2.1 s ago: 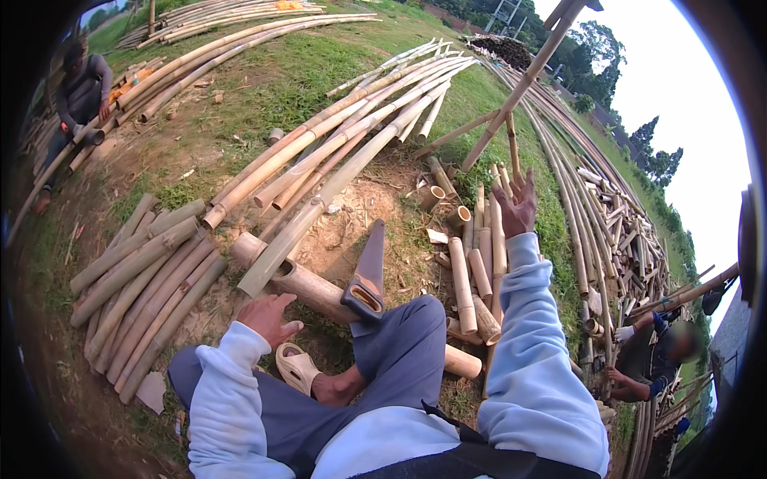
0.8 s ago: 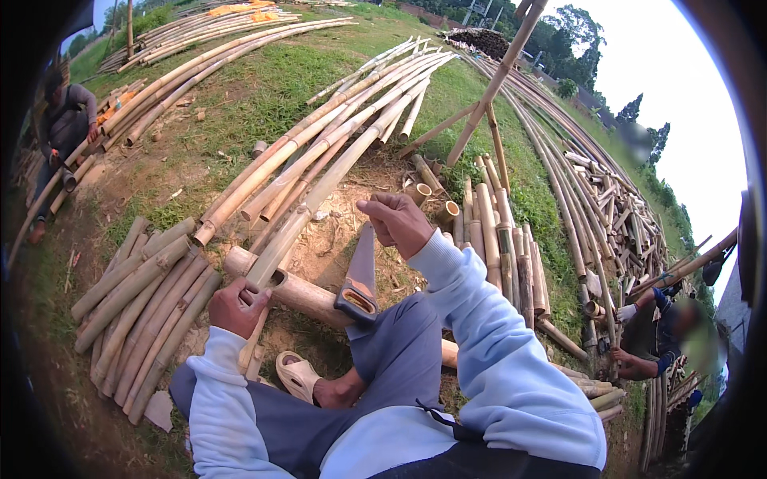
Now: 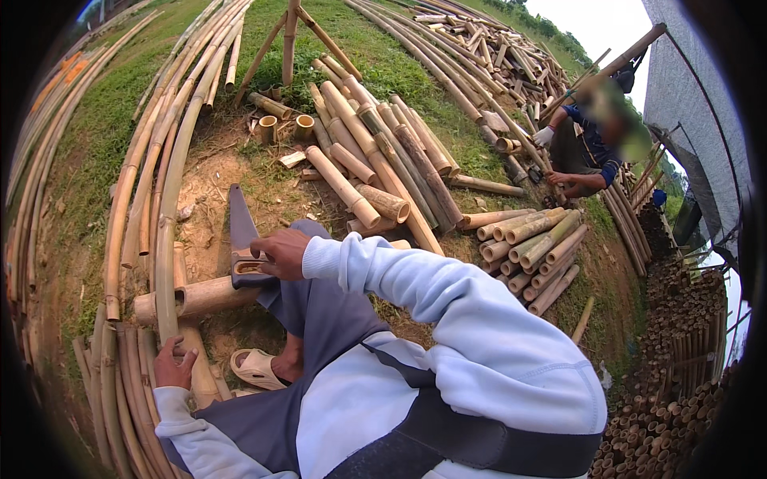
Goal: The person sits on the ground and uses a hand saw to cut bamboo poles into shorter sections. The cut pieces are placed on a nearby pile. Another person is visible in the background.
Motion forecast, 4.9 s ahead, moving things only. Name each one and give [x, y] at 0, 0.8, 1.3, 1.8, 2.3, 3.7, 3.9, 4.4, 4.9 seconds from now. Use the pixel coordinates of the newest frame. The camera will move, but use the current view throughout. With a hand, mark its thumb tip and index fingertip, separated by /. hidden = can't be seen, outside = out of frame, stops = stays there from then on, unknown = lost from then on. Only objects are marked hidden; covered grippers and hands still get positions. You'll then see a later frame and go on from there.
long pale green bamboo pole: [171, 186] [171, 186] [171, 186] [171, 186] [164, 192] [142, 295] [150, 307] [162, 368] [162, 368]
thin bamboo measuring stick: hidden hidden hidden [236, 478] [236, 478] [236, 478] [236, 478] [236, 478] [243, 456]
left hand: [192, 352]/[180, 339] [202, 354]/[186, 336] [183, 405]/[164, 401] [173, 436]/[167, 434] [164, 288]/[154, 288] [214, 476]/[191, 473] outside [265, 464]/[245, 466] [283, 444]/[272, 445]
right hand: [262, 270]/[258, 254] [261, 238]/[267, 235] [199, 90]/[205, 69] [283, 282]/[259, 262] [282, 263]/[275, 243] [288, 257]/[281, 242] [291, 254]/[282, 240] [290, 247]/[273, 227] [292, 245]/[273, 224]

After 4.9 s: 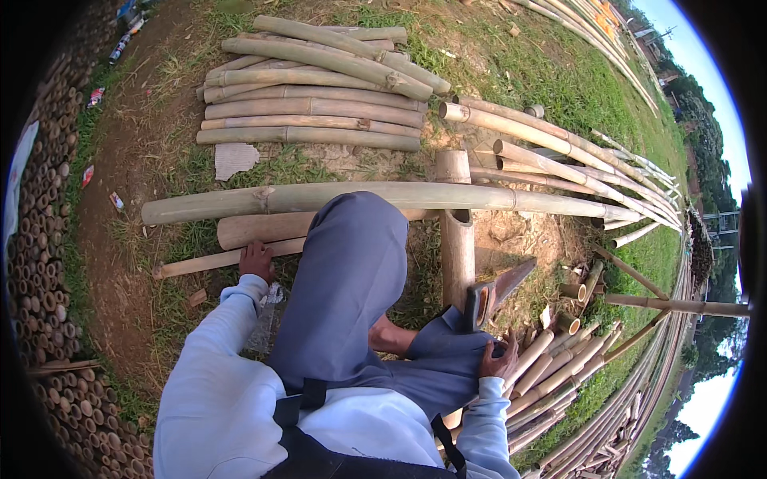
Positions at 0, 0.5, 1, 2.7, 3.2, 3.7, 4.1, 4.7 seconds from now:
hand saw: [500, 290] [500, 290] [508, 280] [511, 277] [511, 277] [515, 293] stops
long pale green bamboo pole: [425, 195] [425, 195] [425, 195] [461, 195] [452, 198] [462, 200] [458, 195] [465, 195]
thin bamboo measuring stick: [278, 248] [269, 260] [267, 254] [276, 185] [297, 184] [279, 192] [279, 198] [292, 200]
left hand: [270, 267]/[270, 254] [264, 265]/[265, 248] [254, 262]/[251, 242] [319, 208]/[312, 166] [364, 187]/[365, 181] [367, 189]/[366, 182] [345, 198]/[345, 181] [334, 200]/[335, 179]
right hand: [490, 343]/[513, 329] [485, 344]/[505, 330] [478, 283]/[489, 264] [397, 196]/[398, 176] [391, 206]/[392, 182] [470, 303]/[493, 294] [455, 297]/[476, 288] [468, 304]/[477, 292]

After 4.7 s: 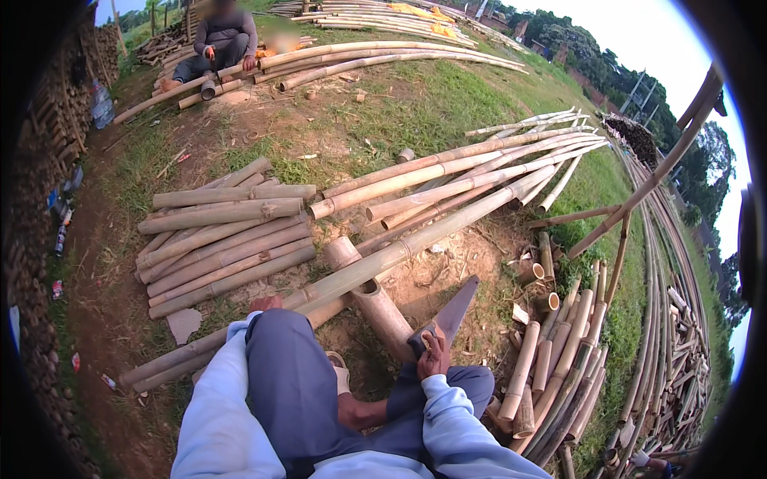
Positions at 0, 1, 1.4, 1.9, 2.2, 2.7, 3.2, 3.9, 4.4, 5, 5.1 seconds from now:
hand saw: [446, 321] [469, 300] [345, 319] [335, 318] [342, 335] [344, 338] [349, 346] [320, 285] [321, 289] [315, 289] [311, 288]
long pale green bamboo pole: [366, 268] [363, 271] [359, 270] [356, 273] [354, 275] [354, 276] [351, 275] [359, 271] [358, 272] stops
thin bamboo measuring stick: [218, 340] [222, 335] [224, 332] [224, 330] [223, 330] [225, 331] [222, 331] [228, 323] [228, 325] [221, 331] [219, 334]
left hand: [268, 328]/[262, 311] [279, 328]/[270, 303] [288, 324]/[279, 298] [290, 327]/[280, 303] [289, 327]/[281, 304] [290, 330]/[282, 305] [288, 330]/[280, 305] [293, 324]/[287, 300] [296, 323]/[289, 300] [292, 326]/[285, 304] [289, 326]/[282, 303]
right hand: [425, 352]/[425, 337] [461, 359]/[471, 355] [379, 385]/[386, 379] [368, 379]/[371, 371] [379, 402]/[377, 389] [381, 405]/[376, 390] [387, 414]/[384, 399] [353, 347]/[356, 344] [352, 353]/[357, 351] [349, 346]/[352, 343] [347, 346]/[350, 341]

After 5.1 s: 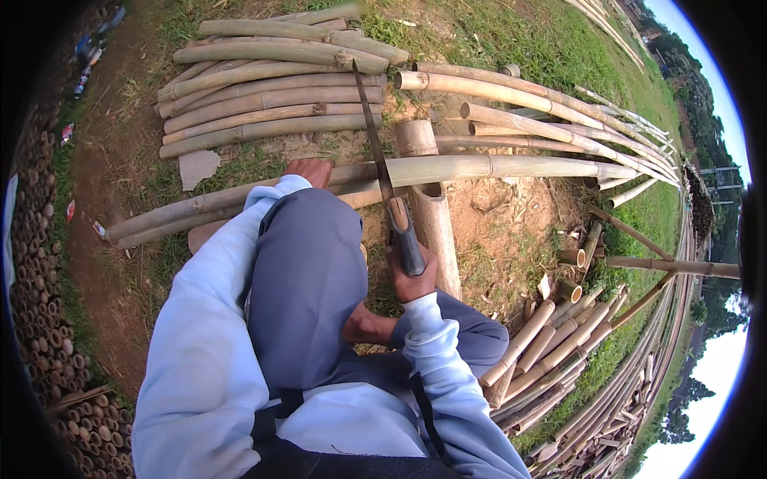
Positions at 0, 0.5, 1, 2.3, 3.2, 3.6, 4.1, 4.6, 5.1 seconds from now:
hand saw: [382, 171] [384, 165] [382, 165] [387, 177] [401, 271] [395, 238] [395, 238] [392, 222] [389, 191]
thin bamboo measuring stick: [237, 196] [201, 218] [187, 227] [185, 254] stops
left hand: [325, 198]/[325, 169] [311, 180]/[305, 158] [279, 193]/[282, 171] [329, 202]/[326, 166] [326, 202]/[325, 171] [324, 200]/[321, 172] [324, 202]/[323, 171] [325, 198]/[324, 168] [330, 195]/[329, 166]
right hand: [389, 251]/[393, 246] [387, 242]/[393, 234] [387, 239]/[394, 230] [387, 252]/[394, 247] [411, 366]/[414, 348] [401, 332]/[404, 319] [403, 333]/[406, 318] [398, 312]/[402, 301] [387, 273]/[393, 269]

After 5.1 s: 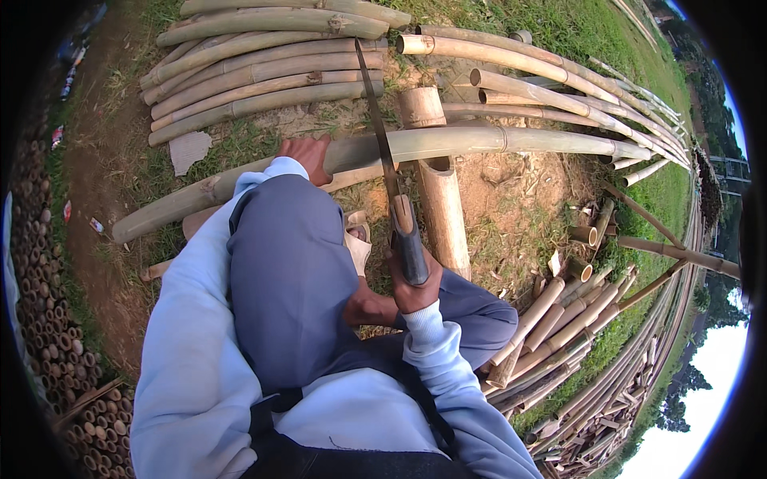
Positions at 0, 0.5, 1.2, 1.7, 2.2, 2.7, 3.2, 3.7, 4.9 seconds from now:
hand saw: [388, 168] [389, 154] [391, 183] [388, 159] [392, 155] [394, 171] [399, 218] [407, 240] [379, 137]
right hand: [388, 256]/[395, 252] [392, 243]/[399, 236] [394, 274]/[400, 266] [397, 254]/[403, 249] [397, 239]/[401, 233] [401, 259]/[407, 252] [415, 305]/[417, 291] [419, 332]/[424, 317] [392, 216]/[397, 207]

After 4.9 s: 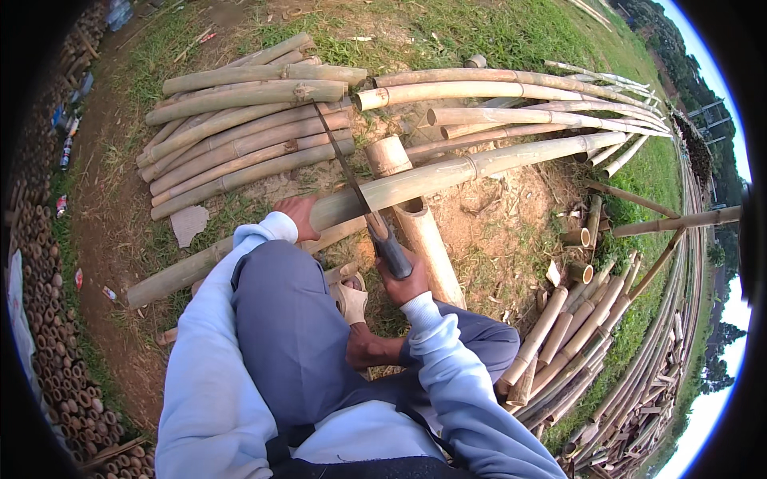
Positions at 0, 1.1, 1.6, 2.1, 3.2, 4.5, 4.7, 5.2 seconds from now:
hand saw: [356, 192] [360, 187] [361, 192] [359, 193] [358, 193] [398, 286] [402, 304] [377, 229]
right hand: [379, 261]/[383, 253] [372, 263]/[381, 250] [373, 267]/[380, 256] [370, 266]/[375, 256] [370, 267]/[376, 259] [421, 384]/[425, 371] [418, 389]/[427, 381] [395, 303]/[400, 299]

